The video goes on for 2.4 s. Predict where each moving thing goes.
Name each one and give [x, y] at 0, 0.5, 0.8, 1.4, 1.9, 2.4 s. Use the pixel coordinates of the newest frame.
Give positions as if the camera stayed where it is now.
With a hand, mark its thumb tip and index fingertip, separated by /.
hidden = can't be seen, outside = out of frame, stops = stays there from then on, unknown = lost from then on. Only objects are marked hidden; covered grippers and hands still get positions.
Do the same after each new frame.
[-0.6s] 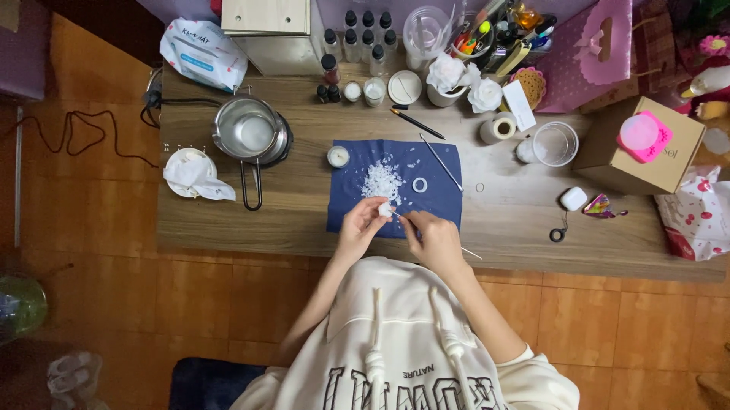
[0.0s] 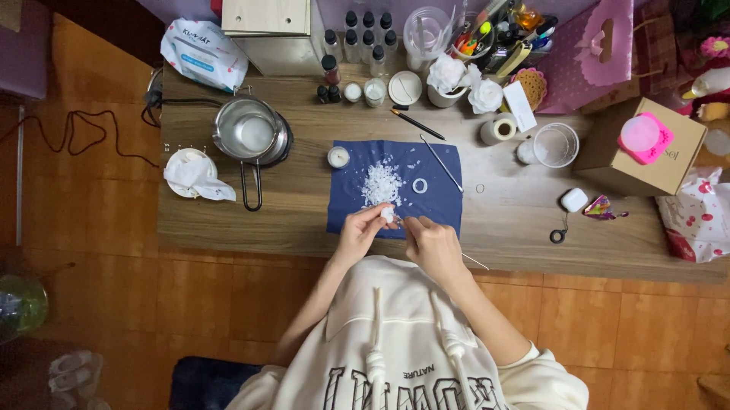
thin metal carving tool: [443, 244] [448, 244] [447, 242] [429, 236] [427, 240] [431, 229]
right hand: [414, 227]/[409, 229] [420, 229]/[411, 233] [412, 230]/[407, 237] [401, 229]/[398, 238] [403, 223]/[405, 237] [397, 220]/[397, 221]

